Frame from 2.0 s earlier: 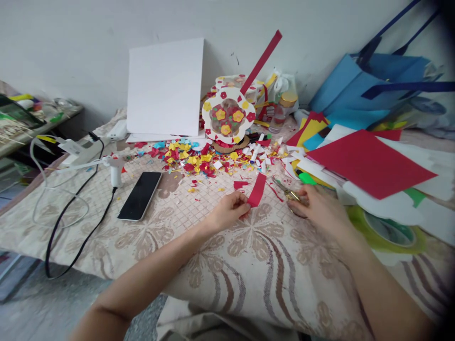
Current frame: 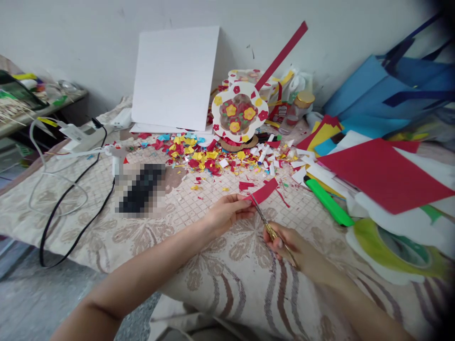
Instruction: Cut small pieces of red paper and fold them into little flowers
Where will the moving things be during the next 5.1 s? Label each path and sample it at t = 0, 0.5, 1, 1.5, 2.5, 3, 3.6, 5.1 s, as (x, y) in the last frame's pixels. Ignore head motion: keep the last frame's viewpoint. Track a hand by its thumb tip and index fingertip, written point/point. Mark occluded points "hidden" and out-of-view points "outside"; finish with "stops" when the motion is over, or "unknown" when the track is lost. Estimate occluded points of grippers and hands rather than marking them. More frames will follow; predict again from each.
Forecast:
gold-handled scissors: (271, 231) (270, 231) (269, 230) (269, 227) (294, 207) stops
red paper strip: (264, 192) (265, 194) (264, 194) (264, 194) (282, 201) stops
left hand: (252, 203)/(251, 203) (252, 206)/(250, 205) (252, 205)/(250, 205) (254, 204)/(250, 205) (265, 219)/(265, 217) (269, 222)/(262, 226) (262, 228)/(266, 223) (268, 226)/(259, 214)
right hand: (269, 240)/(268, 246) (270, 239)/(268, 245) (268, 236)/(268, 244) (264, 235)/(266, 243) (271, 225)/(272, 231) (269, 223)/(270, 231) (278, 223)/(268, 219) (270, 222)/(273, 219)

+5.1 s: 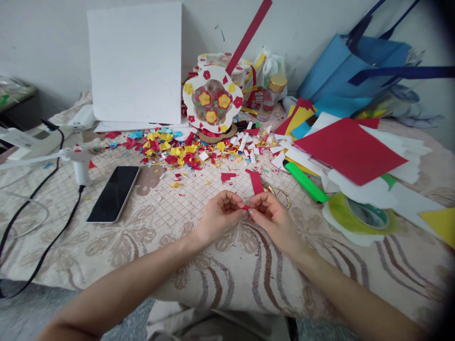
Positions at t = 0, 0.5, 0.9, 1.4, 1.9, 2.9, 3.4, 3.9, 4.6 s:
left hand: (249, 213)/(239, 203) (249, 212)/(240, 204) (248, 212)/(239, 204) (247, 212)/(240, 204) (247, 212)/(239, 202) (250, 210)/(246, 217) (248, 206)/(242, 215) (247, 206)/(242, 216) (247, 208)/(241, 205)
right hand: (251, 210)/(254, 206) (250, 210)/(252, 206) (249, 211)/(251, 207) (250, 206)/(251, 216) (249, 217)/(250, 220) (252, 210)/(254, 215) (251, 207)/(250, 221) (247, 216)/(253, 221) (261, 202)/(253, 203)

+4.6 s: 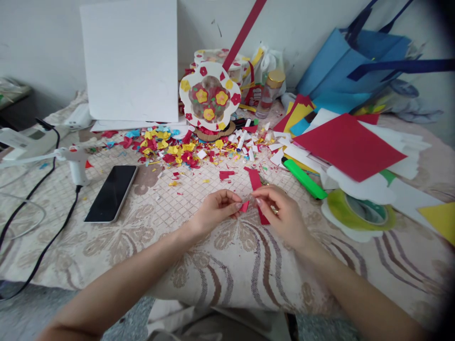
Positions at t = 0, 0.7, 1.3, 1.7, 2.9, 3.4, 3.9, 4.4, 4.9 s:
gold-handled scissors: (268, 184) (268, 184) (268, 184) (268, 184) hidden (250, 215) stops
small red paper piece: (245, 207) (243, 210) (243, 213) (243, 217) (239, 202) (232, 196) stops
left hand: (244, 206)/(239, 203) (245, 205)/(244, 211) (245, 208)/(239, 212) (247, 208)/(242, 216) (242, 200)/(236, 205) (235, 192)/(231, 197) stops
right hand: (259, 200)/(251, 200) (248, 210)/(250, 215) (247, 206)/(248, 217) (246, 215)/(250, 221) unknown

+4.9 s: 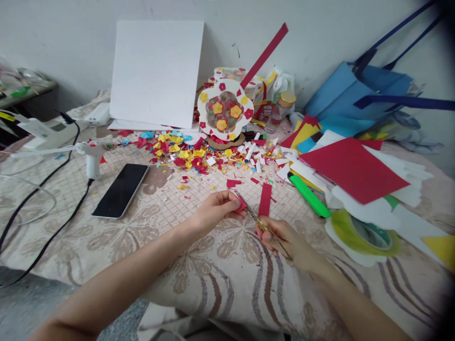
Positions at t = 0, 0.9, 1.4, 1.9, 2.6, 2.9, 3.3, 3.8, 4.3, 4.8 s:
gold-handled scissors: (261, 224) (288, 196) (291, 195) stops
small red paper piece: (241, 205) (232, 194) (248, 212) (251, 219) (250, 220) stops
left hand: (245, 203)/(239, 206) (236, 190)/(230, 195) (253, 212)/(245, 212) (258, 223)/(252, 225) (255, 225)/(251, 228) (254, 226)/(251, 228) (254, 227)/(250, 229) (254, 226)/(249, 228) (255, 228)/(250, 229) (253, 222)/(250, 228)
right hand: (258, 234)/(265, 242) (283, 202)/(287, 207) (268, 210)/(262, 210) (258, 222)/(258, 222) (257, 224)/(255, 222) stops

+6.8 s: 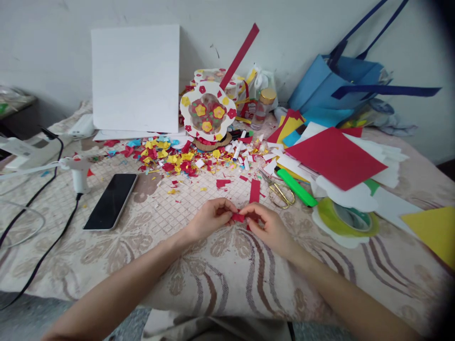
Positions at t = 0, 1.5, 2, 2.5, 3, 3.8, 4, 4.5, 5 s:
left hand: (235, 217)/(236, 214) (242, 219)/(239, 211) (241, 218)/(238, 211) (247, 222)/(239, 223) (246, 223)/(241, 227) (243, 218)/(240, 227) (244, 219)/(240, 227) (243, 224)/(240, 230) (242, 221)/(239, 223)
right hand: (249, 220)/(241, 216) (244, 220)/(245, 222) (242, 220)/(248, 227) (245, 219)/(250, 226) (245, 222)/(247, 224) (249, 222)/(242, 226) (247, 222)/(241, 224) (243, 222)/(246, 226) (246, 219)/(246, 218)

